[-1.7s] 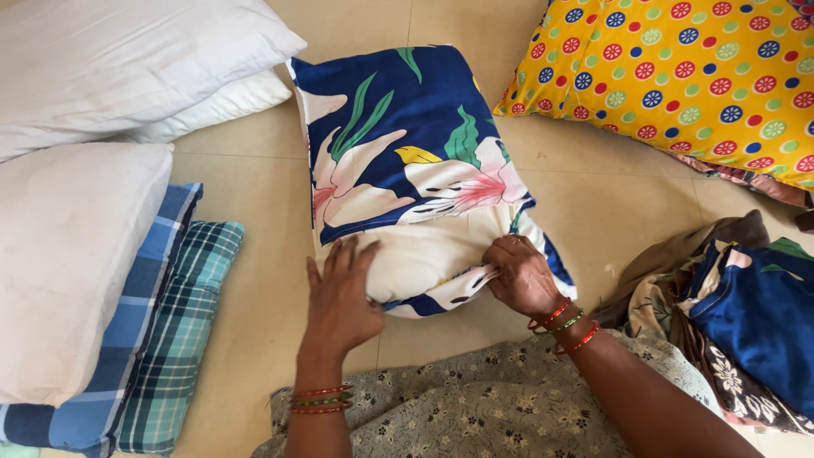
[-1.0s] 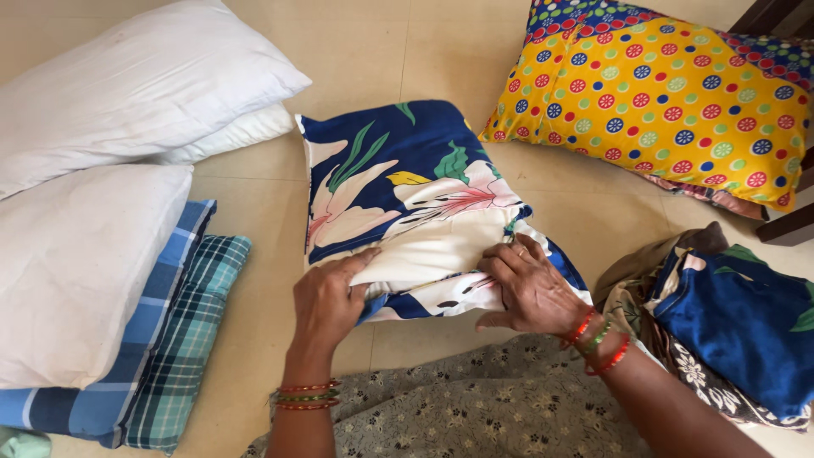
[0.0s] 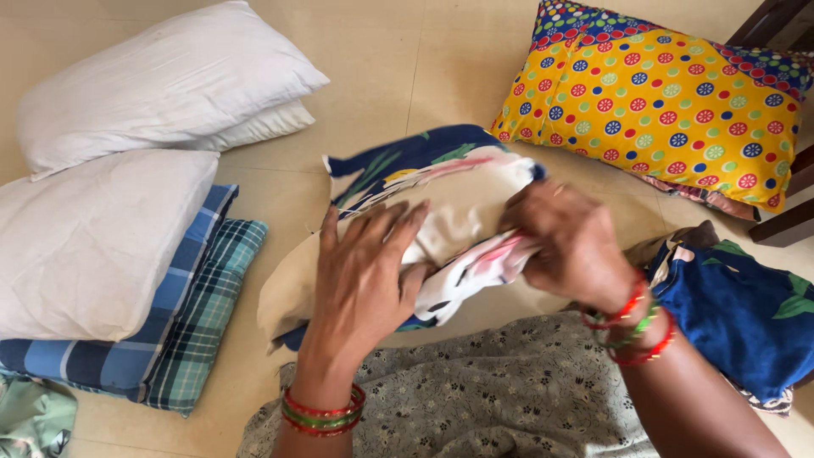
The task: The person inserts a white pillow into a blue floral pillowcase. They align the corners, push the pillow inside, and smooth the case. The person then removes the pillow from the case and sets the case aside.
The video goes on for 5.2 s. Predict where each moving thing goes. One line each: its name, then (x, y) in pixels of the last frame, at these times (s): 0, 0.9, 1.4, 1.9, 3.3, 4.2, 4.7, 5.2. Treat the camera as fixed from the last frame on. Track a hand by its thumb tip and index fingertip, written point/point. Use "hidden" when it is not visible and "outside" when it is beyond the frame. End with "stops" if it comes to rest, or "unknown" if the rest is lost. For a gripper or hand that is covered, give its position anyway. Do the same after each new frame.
blue floral pillowcase: (413, 172) (422, 257) (418, 188) (414, 178) (341, 311) (334, 305) (330, 315) (294, 285)
cream white pillow: (426, 229) (385, 211) (454, 258) (481, 272) (557, 272) (549, 268) (549, 271) (505, 245)
left hand: (424, 264)/(420, 203) (365, 172)/(357, 164) (435, 278)/(438, 274) (486, 315)/(464, 298) (479, 242)/(480, 196) (482, 209)/(483, 190) (493, 209)/(464, 206) (421, 226)/(422, 205)
right hand: (516, 242)/(508, 227) (488, 284)/(482, 276) (536, 236)/(516, 222) (508, 218)/(506, 205) (534, 224)/(530, 187) (526, 203)/(530, 191) (522, 197)/(522, 188) (548, 185)/(547, 171)

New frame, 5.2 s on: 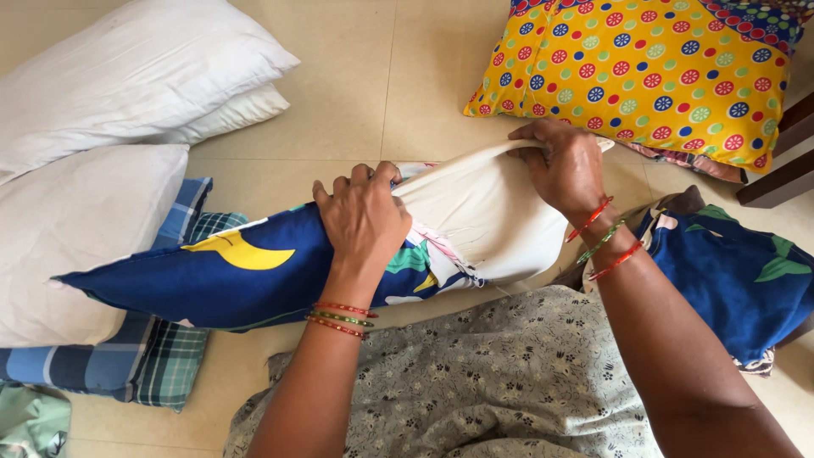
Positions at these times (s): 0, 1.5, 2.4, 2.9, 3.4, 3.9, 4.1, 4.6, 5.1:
blue floral pillowcase: (261, 270) (303, 204) (325, 196) (316, 203) (318, 210) (316, 209) (318, 211) (322, 227) (333, 229)
cream white pillow: (477, 216) (452, 165) (447, 166) (450, 173) (447, 173) (447, 177) (451, 178) (472, 181) (469, 191)
left hand: (390, 202)/(390, 180) (412, 240)/(412, 220) (438, 240)/(446, 231) (397, 260)/(395, 249) (441, 259)/(424, 220) (430, 239)/(414, 208) (411, 245)/(410, 206) (405, 243)/(403, 218) (423, 281)/(410, 246)
right hand: (518, 150)/(516, 137) (444, 251)/(434, 209) (479, 238)/(457, 200) (512, 219)/(485, 202) (461, 252)/(439, 215) (448, 245)/(435, 227) (454, 240)/(440, 221) (499, 214)/(473, 205) (465, 265)/(449, 229)

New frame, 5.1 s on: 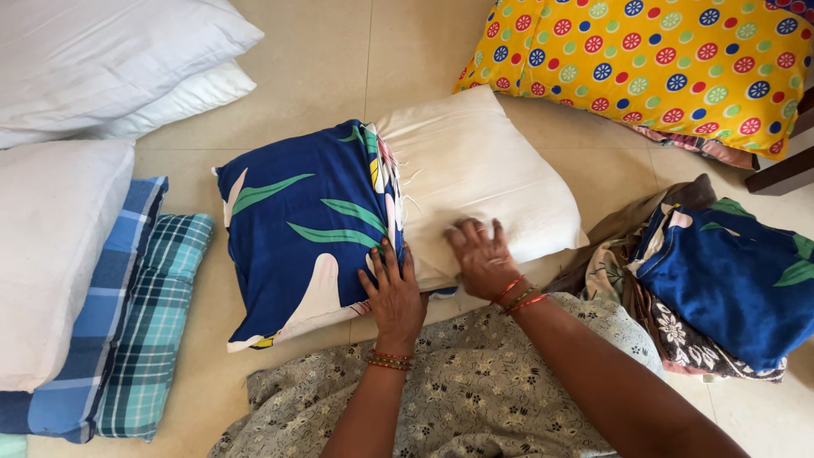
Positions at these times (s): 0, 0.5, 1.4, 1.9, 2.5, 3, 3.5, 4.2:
blue floral pillowcase: (312, 232) (306, 227) (312, 228) (298, 221) (308, 227) (307, 234) (307, 248) (292, 253)
cream white pillow: (471, 184) (464, 183) (475, 185) (470, 189) (468, 203) (471, 200) (472, 213) (465, 218)
left hand: (418, 288)/(403, 248) (401, 274)/(398, 239) (410, 254)/(397, 223) (359, 257)/(361, 225) (393, 292)/(379, 257) (384, 242)/(382, 225) (383, 272)/(389, 253) (344, 191)/(348, 171)
right hand: (465, 270)/(448, 228) (429, 266)/(411, 243) (449, 256)/(424, 238) (471, 239)/(441, 225) (429, 295)/(428, 263) (424, 272)/(425, 234) (408, 235)/(408, 195) (408, 227)/(408, 190)

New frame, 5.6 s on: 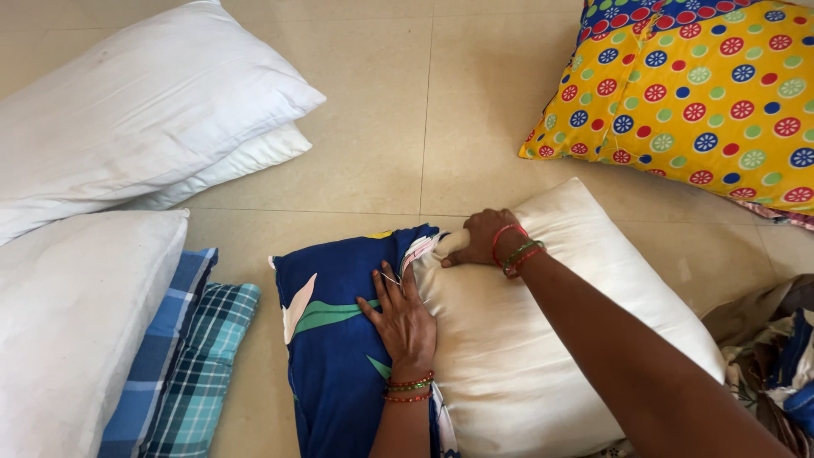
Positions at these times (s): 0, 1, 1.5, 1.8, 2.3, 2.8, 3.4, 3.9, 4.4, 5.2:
blue floral pillowcase: (350, 337) (300, 354) (297, 410) (296, 406) (261, 409) (297, 427) (261, 405) (251, 452) (352, 346) (358, 313)
cream white pillow: (534, 324) (682, 317) (681, 357) (662, 343) (619, 346) (611, 334) (601, 338) (612, 370) (550, 318) (547, 285)
left hand: (410, 298)/(403, 264) (475, 353)/(482, 324) (525, 352)/(536, 321) (516, 349)/(514, 314) (400, 323)/(418, 292) (290, 370)/(264, 316) (409, 384)/(388, 318) (405, 397)/(405, 365) (443, 381)/(447, 351) (454, 393)/(445, 347)
right hand: (444, 268)/(473, 235) (519, 339)/(550, 303) (534, 415)/(551, 325) (531, 389)/(535, 312) (532, 374)/(529, 312) (538, 365)/(533, 308) (529, 367)/(527, 308) (563, 372)/(555, 322) (524, 371)/(506, 309) (535, 382)/(485, 349)

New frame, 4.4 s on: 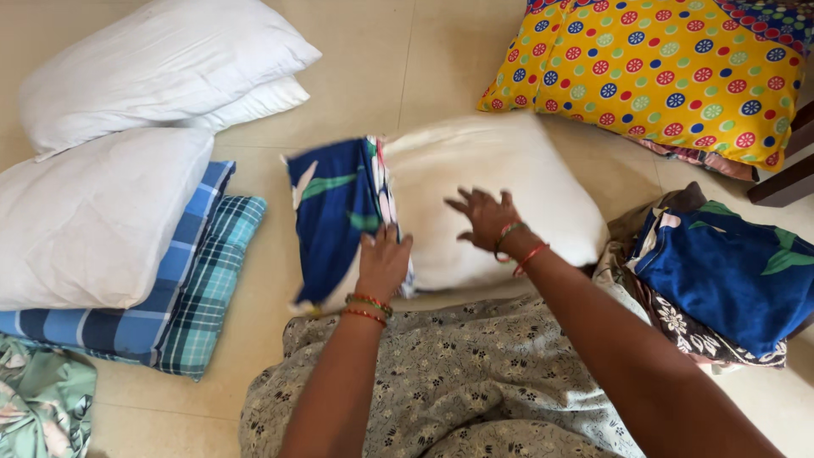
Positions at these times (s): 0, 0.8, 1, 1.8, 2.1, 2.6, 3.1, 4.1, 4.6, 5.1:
blue floral pillowcase: (337, 219) (344, 205) (345, 205) (339, 194) (335, 193) (336, 167) (349, 197) (347, 197) (348, 194) (356, 189)
cream white pillow: (477, 204) (481, 189) (480, 187) (482, 179) (482, 174) (490, 156) (482, 182) (481, 182) (481, 182) (488, 179)
left hand: (401, 247)/(406, 230) (412, 269)/(406, 235) (419, 271)/(411, 235) (377, 238)/(369, 208) (383, 242)/(367, 206) (359, 195)/(357, 176) (408, 275)/(386, 223) (409, 260)/(403, 232) (383, 256)/(376, 225) (378, 267)/(371, 235)
right hand: (458, 241)/(448, 199) (470, 260)/(436, 237) (462, 260)/(437, 236) (478, 224)/(457, 217) (472, 214)/(455, 207) (480, 166)/(464, 163) (465, 256)/(455, 239) (418, 274)/(411, 236) (434, 250)/(412, 237) (462, 246)/(438, 236)

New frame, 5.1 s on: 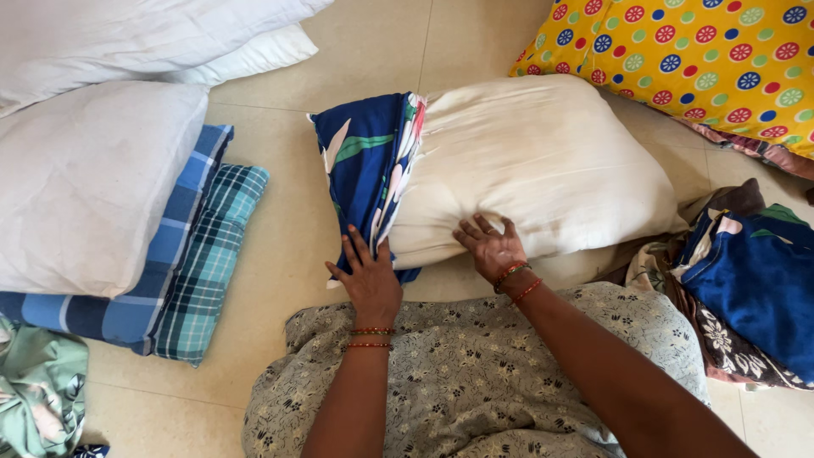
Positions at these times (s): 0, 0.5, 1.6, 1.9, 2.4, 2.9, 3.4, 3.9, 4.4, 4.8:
blue floral pillowcase: (365, 178) (359, 207) (350, 204) (345, 202) (349, 207) (346, 204) (344, 203) (347, 204) (327, 152) (333, 146)
cream white pillow: (521, 172) (525, 189) (513, 197) (513, 195) (521, 195) (522, 195) (524, 193) (519, 196) (522, 155) (577, 151)
left hand: (388, 270)/(380, 233) (414, 262)/(410, 227) (376, 186)/(374, 159) (356, 192)/(348, 160) (404, 168)/(396, 148) (401, 173)/(395, 154) (403, 176)/(398, 153) (406, 180)/(394, 154) (439, 132)/(410, 81) (463, 172)/(412, 111)
right hand: (484, 246)/(455, 232) (473, 283)/(465, 273) (428, 221)/(430, 181) (427, 221)/(429, 182) (428, 222)/(433, 183) (417, 182)/(418, 152) (399, 149)/(422, 114) (407, 152)/(421, 138) (448, 127)/(461, 101) (457, 176)/(466, 135)

